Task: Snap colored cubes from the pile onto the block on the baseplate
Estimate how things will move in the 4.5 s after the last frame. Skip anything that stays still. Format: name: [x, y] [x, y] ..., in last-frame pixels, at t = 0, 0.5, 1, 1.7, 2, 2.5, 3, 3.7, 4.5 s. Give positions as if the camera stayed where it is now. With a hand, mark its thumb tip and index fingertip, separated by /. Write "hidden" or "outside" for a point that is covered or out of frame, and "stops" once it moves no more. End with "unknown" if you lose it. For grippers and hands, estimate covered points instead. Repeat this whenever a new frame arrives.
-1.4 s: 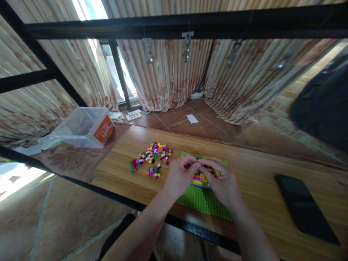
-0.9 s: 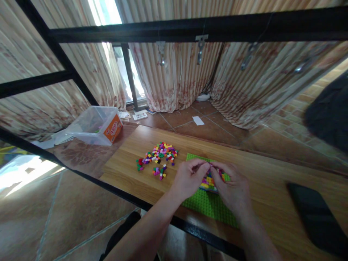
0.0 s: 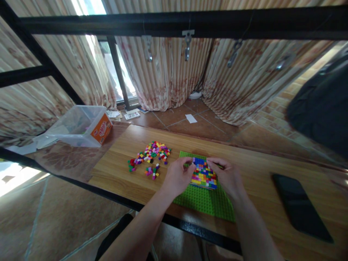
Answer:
purple cube: hidden hidden hidden [166, 162] [176, 162] [200, 163] [209, 162] stops
left hand: [193, 166]/[196, 162] [197, 170]/[198, 164] [184, 162]/[188, 159] [164, 164]/[168, 167] [172, 160]/[176, 162] [202, 168]/[201, 159] [198, 162]/[197, 155] [192, 166]/[196, 162] [191, 168]/[196, 164]
right hand: [207, 162]/[205, 161] [207, 162]/[204, 161] [220, 157]/[216, 156] [217, 159]/[215, 158] [220, 157]/[217, 156] [205, 165]/[197, 162] [211, 163]/[206, 161] [208, 164]/[207, 163] [206, 165]/[206, 162]

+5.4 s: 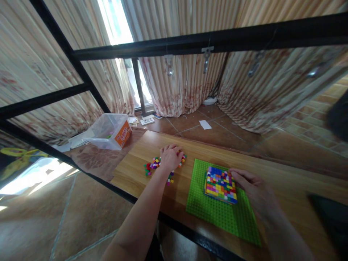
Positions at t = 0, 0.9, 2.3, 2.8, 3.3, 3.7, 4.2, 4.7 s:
left hand: [182, 153]/[182, 151] [172, 168]/[179, 164] [172, 164]/[176, 168] [175, 153]/[176, 147] [183, 148]/[184, 151] [178, 166]/[185, 165] [172, 172]/[175, 171] [167, 169]/[172, 168]

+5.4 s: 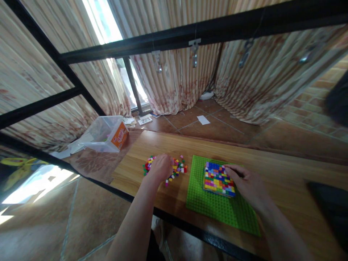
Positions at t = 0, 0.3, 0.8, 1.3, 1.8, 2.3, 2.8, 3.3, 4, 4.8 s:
long yellow brick: [173, 164] [173, 163] [214, 165] [223, 168] [228, 167] [227, 169] stops
left hand: [169, 167]/[172, 167] [171, 165]/[172, 165] [210, 166]/[210, 171] [218, 164]/[216, 175] [205, 163]/[206, 161] [209, 168]/[210, 164] [206, 166]/[211, 165] [207, 166]/[210, 164] [209, 166]/[210, 164] [211, 164]/[214, 167]
right hand: [226, 168]/[222, 168] [228, 166]/[223, 166] [228, 168]/[223, 162] [228, 171]/[225, 170] [231, 168]/[230, 171] [225, 171]/[224, 169] [236, 166]/[231, 166] [225, 164]/[220, 166] [224, 165]/[219, 166] [224, 161]/[216, 165]

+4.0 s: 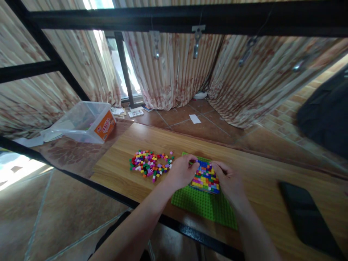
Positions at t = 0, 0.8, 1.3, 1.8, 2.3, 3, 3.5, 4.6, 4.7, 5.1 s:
lavender cube: hidden hidden hidden hidden hidden [205, 167] [222, 161] [216, 165] stops
left hand: [198, 163]/[199, 162] [200, 162]/[202, 165] [200, 162]/[202, 164] [156, 164]/[160, 166] [160, 163]/[161, 168] [207, 169]/[205, 161] [191, 156]/[192, 154] [197, 166]/[198, 163] [197, 167]/[198, 163] [187, 159]/[190, 155]
right hand: [211, 163]/[207, 164] [212, 160]/[204, 163] [212, 162]/[205, 165] [213, 162]/[205, 165] [213, 162]/[205, 164] [208, 169]/[201, 162] [223, 162]/[220, 161] [217, 165]/[212, 165] [217, 165]/[211, 165] [215, 167]/[209, 166]

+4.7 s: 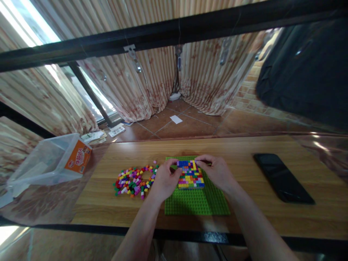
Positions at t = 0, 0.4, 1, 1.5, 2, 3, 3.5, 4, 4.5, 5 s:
lavender cube: hidden hidden hidden hidden [182, 169] [196, 164] stops
left hand: [180, 169]/[182, 165] [169, 165]/[171, 160] [153, 180]/[155, 181] [150, 175]/[152, 176] [182, 170]/[183, 172] [178, 166]/[178, 167] [178, 166]/[178, 167] [179, 167]/[180, 167] [163, 165]/[165, 166] [156, 179]/[161, 176]
right hand: [197, 161]/[193, 163] [195, 164]/[192, 164] [196, 164]/[194, 163] [199, 159]/[198, 157] [185, 173]/[181, 169] [196, 165]/[196, 165] [194, 164]/[195, 156] [193, 165]/[194, 157] [203, 157]/[202, 152] [202, 158]/[201, 155]

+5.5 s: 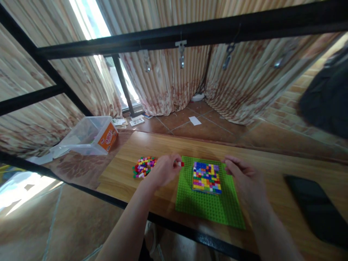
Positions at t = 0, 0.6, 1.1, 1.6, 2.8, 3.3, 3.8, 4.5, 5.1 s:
red cube: [182, 164] [208, 171] [211, 171] [222, 168] [217, 170] stops
white cube: [179, 164] [206, 170] [206, 171] hidden hidden hidden [184, 167] [199, 172] [230, 166]
left hand: [179, 167]/[181, 166] [209, 172]/[208, 172] [210, 170]/[208, 170] [172, 167]/[175, 172] [170, 170]/[171, 177] [171, 170]/[174, 176] [184, 169]/[187, 170] [202, 176]/[200, 163] [191, 171]/[191, 163]
right hand: [225, 161]/[223, 159] [206, 171]/[204, 168] [211, 174]/[210, 166] [222, 169]/[220, 168] [218, 169]/[217, 166] [215, 167]/[213, 165] [221, 163]/[218, 161] [201, 173]/[193, 171] [230, 168]/[227, 162]

